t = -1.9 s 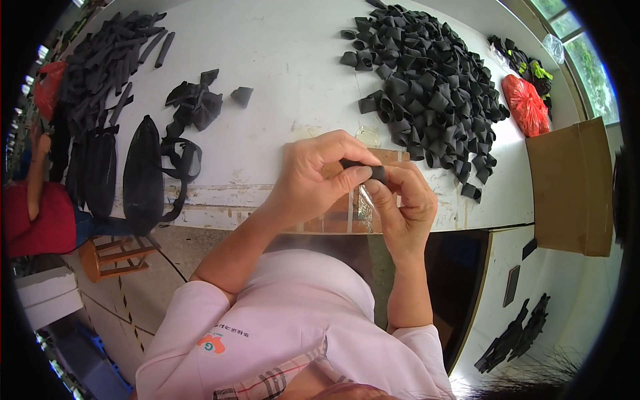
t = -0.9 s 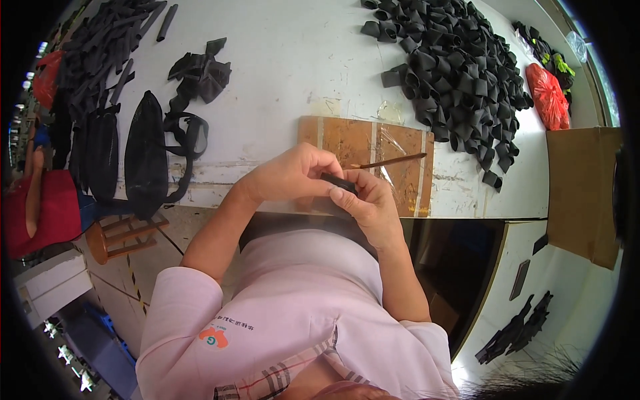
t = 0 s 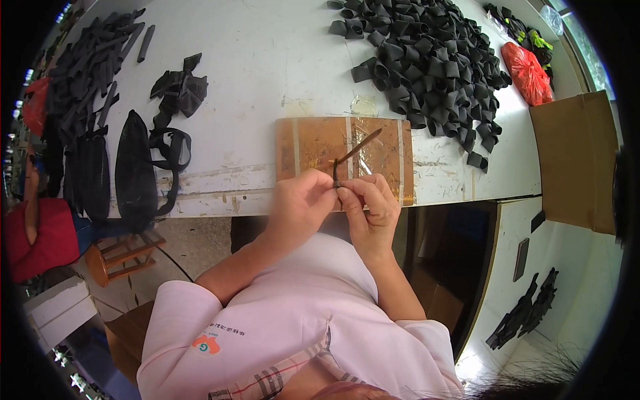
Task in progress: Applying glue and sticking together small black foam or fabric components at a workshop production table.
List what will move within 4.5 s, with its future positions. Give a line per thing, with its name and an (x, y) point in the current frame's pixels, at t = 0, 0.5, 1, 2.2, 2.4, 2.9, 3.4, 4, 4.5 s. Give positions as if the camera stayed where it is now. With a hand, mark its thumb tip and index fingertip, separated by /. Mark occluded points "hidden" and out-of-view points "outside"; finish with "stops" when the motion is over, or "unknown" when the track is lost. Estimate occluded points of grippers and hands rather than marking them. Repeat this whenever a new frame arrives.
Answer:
small black fabric piece: (336, 180) (338, 179) (382, 154) (361, 136) (364, 132) (305, 129) hidden hidden hidden
left hand: (333, 191)/(332, 189) (324, 182)/(326, 165) (341, 160)/(353, 139) (331, 129)/(335, 126) (338, 126)/(344, 112) (377, 141)/(379, 135) (195, 103)/(182, 112) (300, 150)/(300, 145) (280, 141)/(282, 145)
right hand: (344, 189)/(349, 183) (344, 176)/(345, 177) (388, 137)/(383, 162) (362, 153)/(367, 154) (377, 163)/(386, 155) (376, 142)/(387, 149) (427, 132)/(409, 132) (311, 143)/(311, 141) (299, 137)/(296, 136)

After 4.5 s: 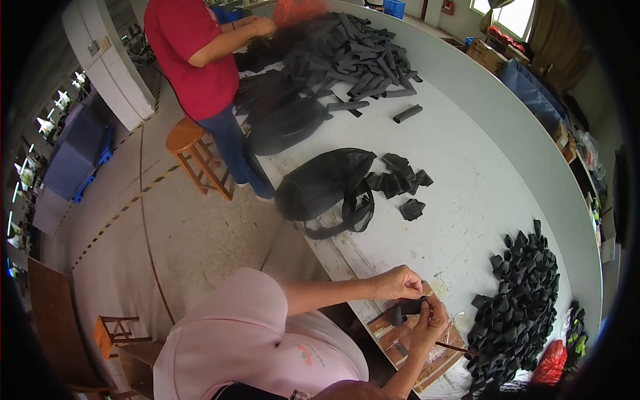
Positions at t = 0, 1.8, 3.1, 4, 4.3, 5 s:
small black fabric piece: (424, 301) (421, 339) (412, 367) (467, 345) (463, 340) (471, 337)
left hand: (420, 297)/(416, 298) (419, 337)/(427, 333) (412, 364)/(424, 359) (467, 333)/(477, 327) (466, 333)/(475, 323) (475, 322)/(473, 325)

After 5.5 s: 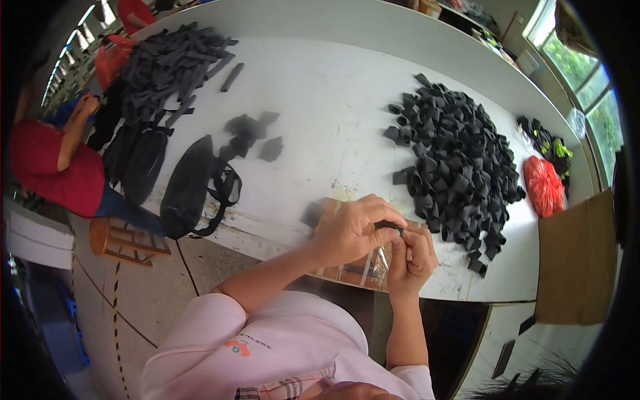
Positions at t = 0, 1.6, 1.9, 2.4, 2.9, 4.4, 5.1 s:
small black fabric piece: hidden (350, 254) (356, 256) (361, 260) (390, 247) (394, 231) (386, 224)
left hand: (396, 235)/(401, 225) (345, 252)/(344, 254) (352, 262)/(347, 261) (356, 260)/(357, 248) (375, 240)/(386, 222) (385, 231)/(395, 203) (371, 215)/(376, 213)
right hand: (398, 236)/(402, 236) (338, 269)/(354, 262) (353, 266)/(360, 261) (367, 257)/(369, 253) (407, 235)/(396, 250) (397, 219)/(393, 234) (393, 236)/(400, 229)

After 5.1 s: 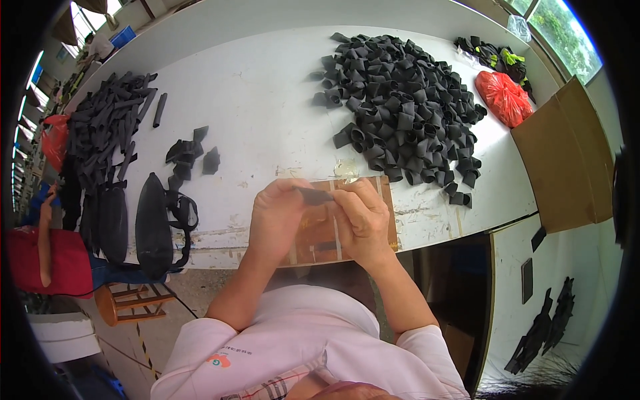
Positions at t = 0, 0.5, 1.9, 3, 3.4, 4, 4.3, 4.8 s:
small black fabric piece: hidden hidden (277, 205) (323, 228) (314, 228) (342, 246) (338, 232) (330, 227)
left hand: (297, 193)/(302, 189) (315, 198)/(317, 193) (271, 210)/(267, 210) (321, 234)/(322, 232) (307, 227)/(307, 219) (299, 218)/(304, 213) (330, 228)/(332, 224) (321, 226)/(321, 220)
right hand: (332, 204)/(333, 195) (326, 207)/(330, 195) (325, 231)/(327, 221) (328, 231)/(335, 223) (324, 234)/(324, 227) (360, 226)/(353, 240) (354, 214)/(346, 229) (350, 213)/(341, 226)

